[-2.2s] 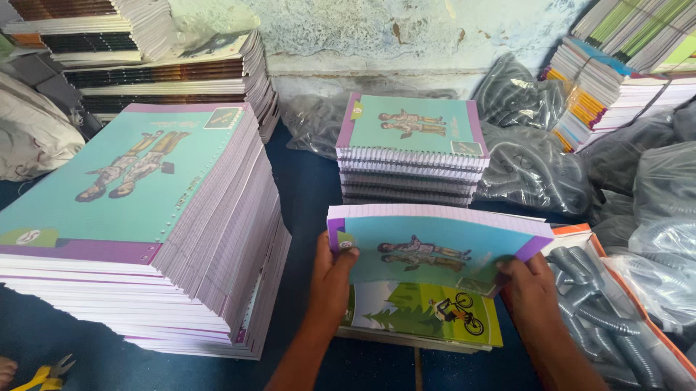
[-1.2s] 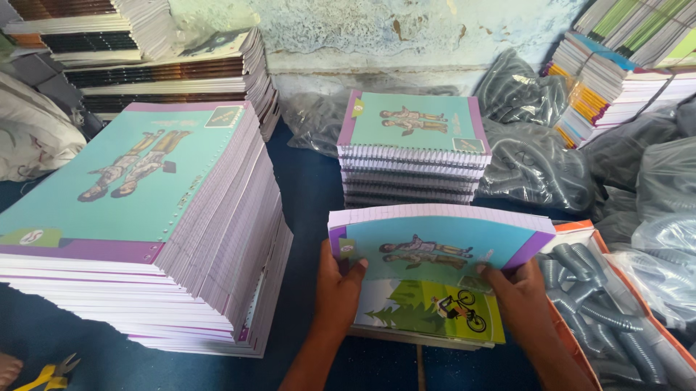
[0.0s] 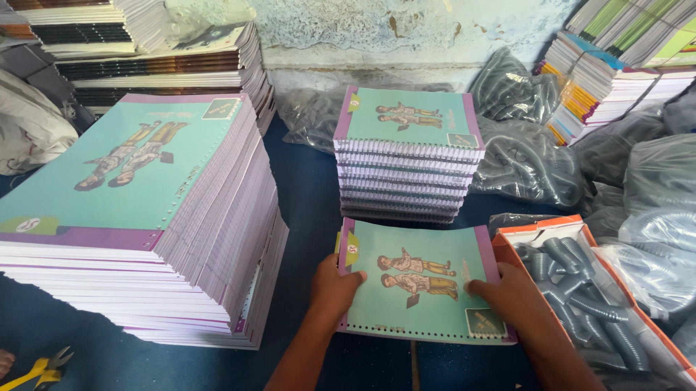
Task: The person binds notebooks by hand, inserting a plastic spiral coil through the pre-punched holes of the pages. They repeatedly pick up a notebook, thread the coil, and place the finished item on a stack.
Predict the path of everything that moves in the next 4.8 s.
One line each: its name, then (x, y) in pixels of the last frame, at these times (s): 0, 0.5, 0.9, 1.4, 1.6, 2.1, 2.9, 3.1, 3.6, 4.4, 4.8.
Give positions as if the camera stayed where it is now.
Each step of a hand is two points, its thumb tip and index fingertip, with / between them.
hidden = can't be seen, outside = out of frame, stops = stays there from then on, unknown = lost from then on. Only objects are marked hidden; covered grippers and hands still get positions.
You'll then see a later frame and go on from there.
teal and purple punched notebook: (422, 280) (413, 279) (413, 278) (421, 279) (420, 279) (420, 280) (411, 290) stops
gray plastic spiral coil: hidden hidden hidden hidden hidden hidden (434, 316) (416, 322) (414, 330) (418, 327) (413, 323)
left hand: (364, 273)/(355, 260) (363, 272)/(341, 251) (349, 284)/(355, 265) (350, 271)/(354, 254) (345, 266)/(348, 244) (351, 266)/(348, 242) (411, 320)/(401, 291) (410, 326)/(409, 309) (403, 319)/(408, 342) (397, 333)/(398, 321) (384, 330)/(392, 331)
right hand: (471, 287)/(479, 281) (465, 285)/(483, 252) (461, 288)/(471, 266) (505, 266)/(504, 258) (557, 275)/(563, 263) (544, 300)/(559, 287) (443, 337)/(442, 295) (423, 342)/(428, 300) (434, 352)/(429, 331) (481, 316)/(459, 314) (479, 311)/(464, 312)

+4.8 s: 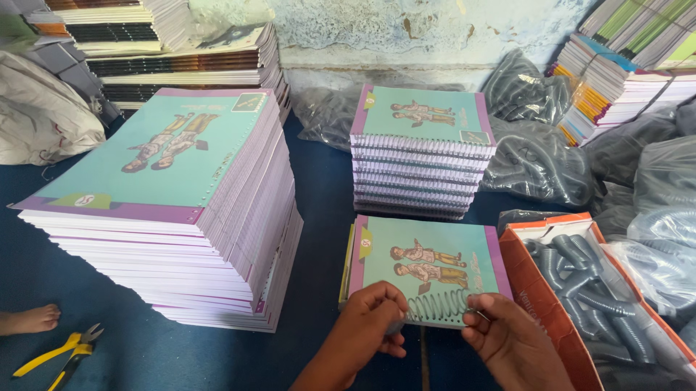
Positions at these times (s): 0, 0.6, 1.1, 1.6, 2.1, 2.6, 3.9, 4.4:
gray plastic spiral coil: (426, 307) (409, 317) (395, 299) (362, 259) (370, 261) (366, 261) (417, 302) (428, 297)
left hand: (400, 311)/(407, 313) (404, 297)/(407, 312) (379, 284)/(391, 290) (284, 256)/(288, 258) (273, 260)/(280, 263) (280, 262)/(287, 263) (404, 300)/(411, 300) (420, 312)/(411, 289)
right hand: (490, 298)/(476, 299) (435, 301)/(425, 300) (500, 271)/(486, 277) (568, 273)/(566, 276) (640, 298)/(642, 304) (619, 289)/(620, 291) (423, 316)/(416, 295) (430, 314)/(432, 310)

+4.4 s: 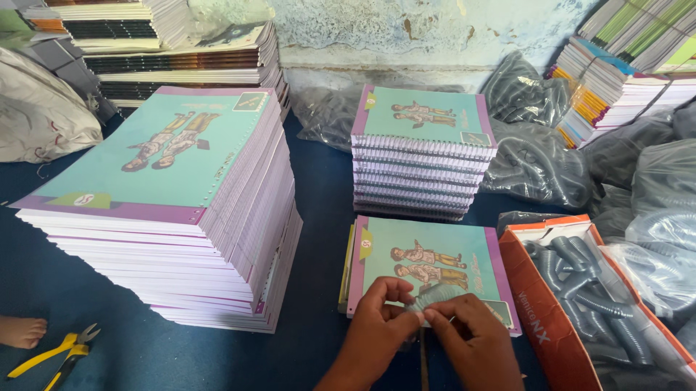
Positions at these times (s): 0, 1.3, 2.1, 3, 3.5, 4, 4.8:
gray plastic spiral coil: (428, 299) (415, 264) (428, 273) (428, 281) (420, 288) (434, 276) (446, 269)
left hand: (421, 313)/(412, 290) (343, 283)/(339, 269) (396, 290)/(406, 288) (416, 294)/(416, 291) (421, 303)/(415, 296) (413, 294)/(392, 282) (416, 300)/(409, 285)
right hand: (431, 315)/(432, 311) (524, 260)/(522, 269) (452, 274)/(451, 280) (418, 299)/(415, 288) (419, 303)/(418, 296) (465, 266)/(460, 274) (480, 257)/(473, 263)

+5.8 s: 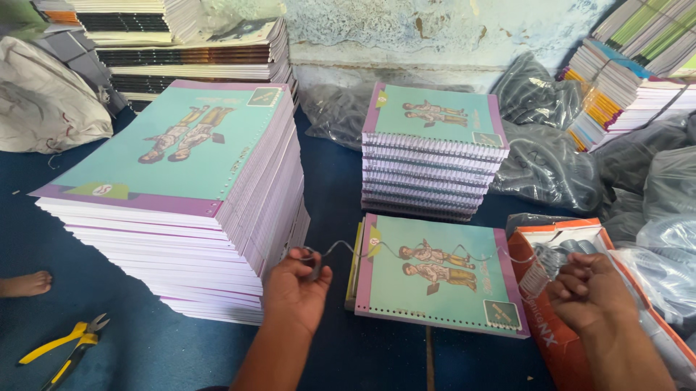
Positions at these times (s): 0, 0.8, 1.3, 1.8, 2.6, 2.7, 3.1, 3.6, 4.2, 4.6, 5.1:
gray plastic spiral coil: (451, 253) (460, 263) (437, 262) (445, 268) (439, 267) (438, 266) (445, 260) (473, 244) (466, 245) (457, 247) (415, 268)
left hand: (309, 270)/(296, 257) (351, 265)/(358, 269) (416, 290)/(421, 289) (426, 289)/(420, 285) (415, 283)/(406, 290) (414, 280)/(418, 292) (396, 268)/(401, 277) (331, 251)/(339, 251) (285, 255)/(293, 250) (358, 252)/(367, 255) (366, 253)/(378, 262)
right hand: (574, 256)/(580, 263) (542, 250)/(546, 262) (455, 263)/(462, 256) (428, 290)/(425, 281) (430, 281)/(431, 283) (430, 282)/(430, 282) (476, 248)/(465, 252) (546, 234)/(539, 245) (604, 246)/(601, 249) (510, 236)/(502, 244) (425, 273)/(423, 278)

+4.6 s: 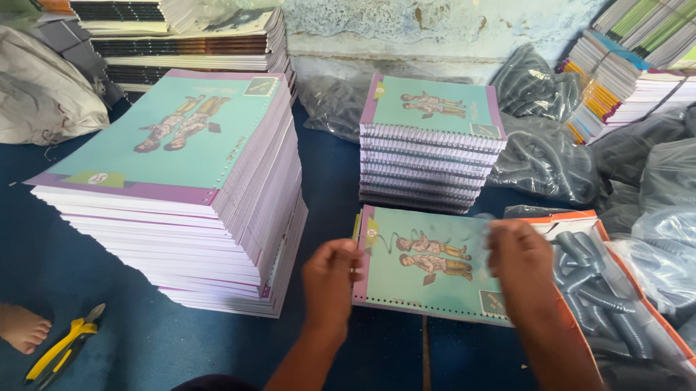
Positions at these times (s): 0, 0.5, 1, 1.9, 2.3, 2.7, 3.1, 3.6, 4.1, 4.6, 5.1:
gray plastic spiral coil: (448, 239) (406, 260) (411, 277) (376, 317) (349, 311) (332, 311) (314, 325) (328, 317) stops
left hand: (350, 245)/(359, 248) (357, 247)/(370, 255) (395, 297)/(396, 281) (370, 331)/(369, 311) (337, 327)/(346, 300) (343, 323)/(343, 307) (353, 305)/(344, 310) (351, 292)/(348, 310) (356, 289)/(358, 305) stops
right hand: (499, 228)/(492, 236) (416, 265)/(415, 270) (411, 301)/(417, 305) (386, 325)/(388, 324) (372, 312)/(372, 314) (355, 314)/(352, 316) (355, 313)/(352, 316) (355, 309)/(350, 318) (357, 304)/(348, 312) (360, 299)/(341, 313) (359, 295)/(342, 314)

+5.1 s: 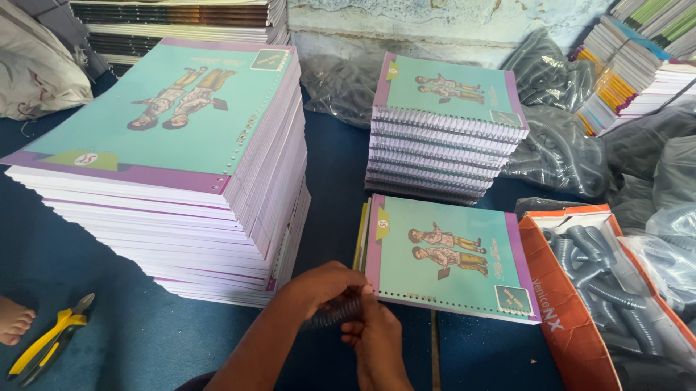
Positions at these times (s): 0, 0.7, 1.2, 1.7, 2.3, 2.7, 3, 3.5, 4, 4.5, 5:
gray plastic spiral coil: (337, 312) (337, 315) (331, 310) (330, 316) (331, 318) (336, 320) (335, 309) (333, 321) (338, 365) stops
left hand: (367, 278)/(367, 295) (367, 278)/(367, 293) (366, 276)/(365, 290) (368, 278)/(365, 291) (367, 278)/(366, 293) (369, 279)/(367, 293) (369, 277)/(369, 289) (368, 276)/(368, 290) (372, 276)/(371, 289) (374, 268)/(375, 278) (379, 237)/(384, 264)
right hand: (370, 286)/(352, 305) (374, 290)/(356, 308) (365, 295)/(356, 299) (369, 295)/(360, 303) (369, 297)/(361, 308) (372, 298)/(366, 312) (371, 295)/(359, 302) (368, 304)/(362, 309) (464, 322)/(466, 344) (532, 294)/(528, 303) (531, 254)/(521, 281)

